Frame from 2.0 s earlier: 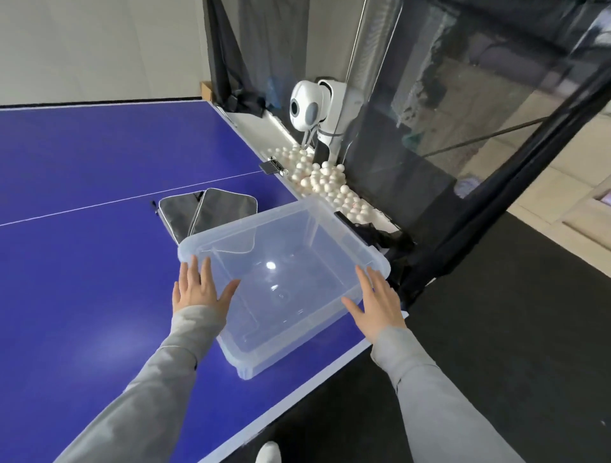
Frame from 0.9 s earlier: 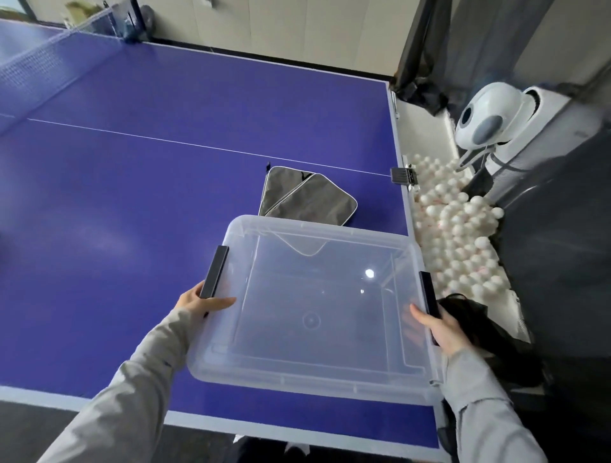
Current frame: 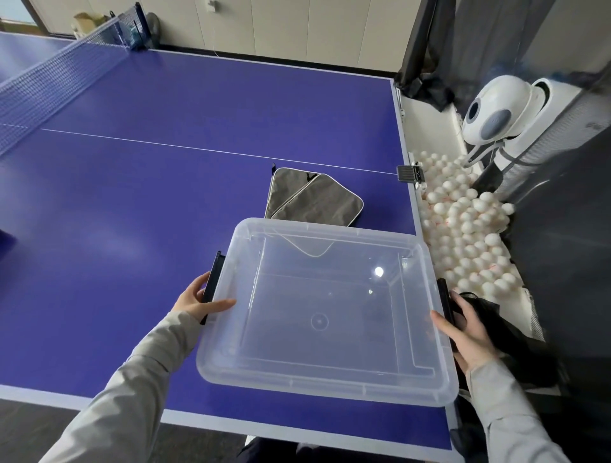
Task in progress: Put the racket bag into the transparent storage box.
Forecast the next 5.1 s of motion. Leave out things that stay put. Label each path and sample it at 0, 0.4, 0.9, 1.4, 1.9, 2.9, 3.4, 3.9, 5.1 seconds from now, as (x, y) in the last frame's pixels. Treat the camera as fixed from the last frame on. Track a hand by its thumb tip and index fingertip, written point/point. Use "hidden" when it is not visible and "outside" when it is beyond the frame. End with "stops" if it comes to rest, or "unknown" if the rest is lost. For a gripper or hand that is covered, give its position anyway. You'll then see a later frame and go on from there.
clear plastic box lid: (327, 304) (328, 303) (332, 298) (297, 235) (160, 164) (189, 196) stops
left hand: (236, 305)/(224, 270) (239, 314)/(211, 285) (248, 319)/(219, 291) (202, 260)/(175, 228) (67, 178)/(66, 166) (139, 202)/(129, 198) (134, 210)/(116, 194) (57, 278)/(38, 260) outside
right hand: (430, 310)/(442, 288) (428, 330)/(442, 311) (416, 335)/(440, 314) (380, 260)/(414, 245) (232, 185)/(266, 176) (229, 212)/(252, 209) (224, 220)/(250, 214) (167, 267)/(199, 252) outside

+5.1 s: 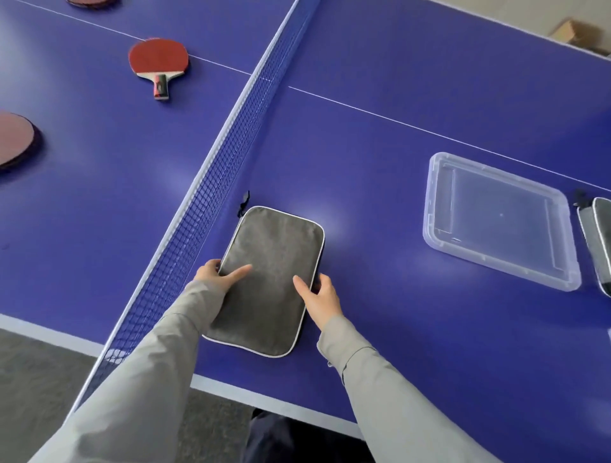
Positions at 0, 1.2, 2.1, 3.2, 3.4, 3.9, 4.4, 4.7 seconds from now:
gray racket bag with white piping: (267, 280) (438, 267) outside outside outside outside outside outside
left hand: (253, 265)/(228, 266) (449, 289)/(413, 263) outside outside outside outside outside outside
right hand: (292, 278)/(310, 274) (547, 348)/(569, 334) outside outside outside outside outside outside

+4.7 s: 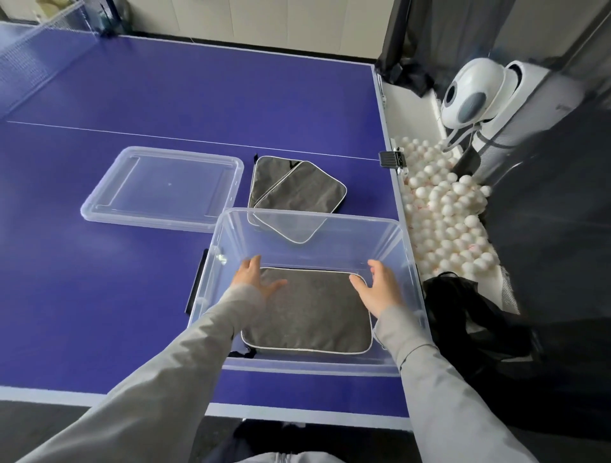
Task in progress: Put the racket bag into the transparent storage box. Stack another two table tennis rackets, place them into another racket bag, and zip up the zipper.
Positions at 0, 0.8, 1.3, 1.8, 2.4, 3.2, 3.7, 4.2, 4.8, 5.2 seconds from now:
left hand: (284, 278)/(258, 253) (44, 355)/(21, 341) outside outside outside outside outside outside outside outside
right hand: (352, 276)/(368, 261) (77, 317)/(84, 291) outside outside outside outside outside outside outside outside

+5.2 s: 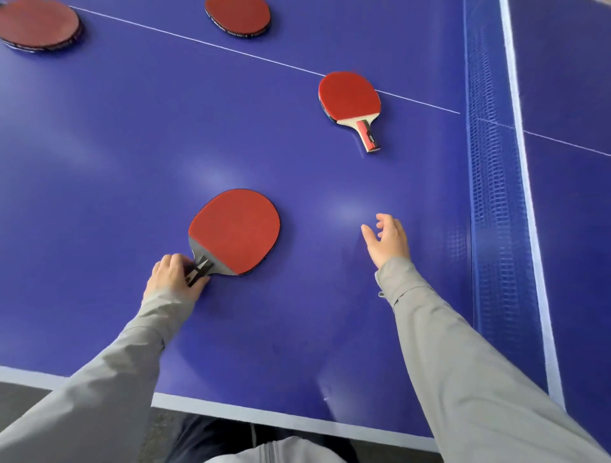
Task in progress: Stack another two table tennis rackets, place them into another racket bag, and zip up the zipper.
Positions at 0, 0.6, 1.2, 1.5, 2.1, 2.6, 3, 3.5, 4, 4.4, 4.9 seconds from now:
red racket with black and gray handle: (233, 233) (231, 175) (247, 203) (262, 235) (232, 231) hidden hidden hidden hidden hidden hidden
red racket with red and black handle: (349, 98) (350, 99) (346, 162) (333, 244) (268, 242) (263, 238) (256, 235) (284, 276) outside outside outside
left hand: (206, 279)/(191, 272) (224, 218)/(204, 213) (238, 248)/(227, 245) (262, 289)/(248, 285) (245, 303)/(252, 290) (247, 284)/(251, 293) (254, 291)/(242, 293) (252, 337)/(250, 332) outside outside outside
right hand: (365, 226)/(376, 216) (361, 140)/(379, 135) (342, 217)/(352, 220) (316, 308)/(327, 312) (250, 305)/(263, 305) (233, 301)/(258, 298) (269, 350)/(292, 333) (291, 442)/(323, 419) outside outside outside

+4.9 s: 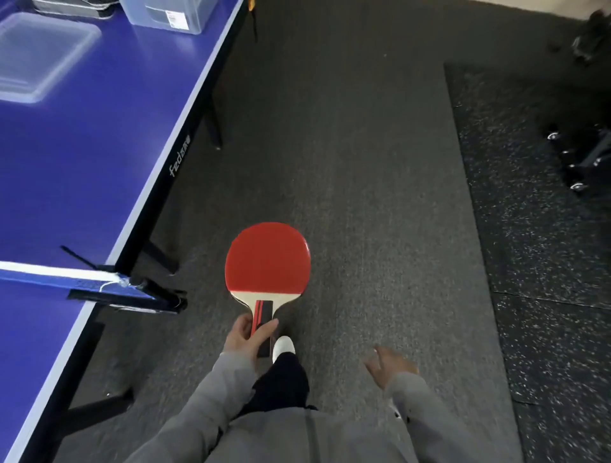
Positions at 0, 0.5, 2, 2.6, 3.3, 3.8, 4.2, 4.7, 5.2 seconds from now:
red racket with red and black handle: (267, 263) (223, 183) outside outside outside stops
left hand: (280, 324)/(270, 323) (245, 223)/(241, 228) (31, 188)/(44, 202) (41, 208)/(42, 215) (54, 212)/(42, 234) (55, 171)/(37, 206) (96, 120)/(98, 157) (161, 35)/(130, 32) outside
right hand: (366, 358)/(376, 351) (354, 249)/(361, 245) (130, 122)/(126, 118) (113, 146)/(97, 135) (120, 152)/(99, 137) (118, 140)/(102, 126) (135, 91)/(128, 77) (213, 25)/(209, 11) outside

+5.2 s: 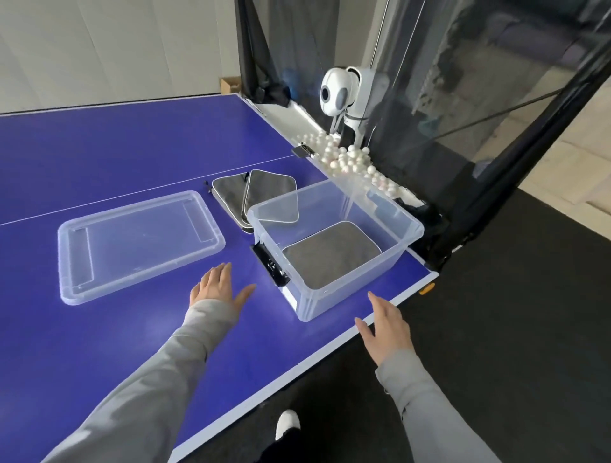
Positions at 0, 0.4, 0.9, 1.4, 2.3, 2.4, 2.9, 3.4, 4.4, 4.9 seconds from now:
gray racket bag with white piping: (271, 196) (271, 196) (271, 196) (271, 199) (272, 149) (275, 136) (228, 198) outside outside outside
left hand: (251, 282)/(226, 259) (272, 216)/(249, 204) (266, 197)/(256, 212) (264, 201)/(253, 217) (262, 201)/(251, 215) (258, 194)/(248, 205) (181, 176)/(175, 183) outside outside outside
right hand: (357, 316)/(370, 290) (366, 235)/(372, 217) (321, 176)/(323, 165) (289, 187)/(301, 192) (283, 130)/(292, 125) (288, 118)/(298, 112) (242, 167)/(246, 149) outside (82, 257)/(73, 254) (74, 294)/(63, 298)

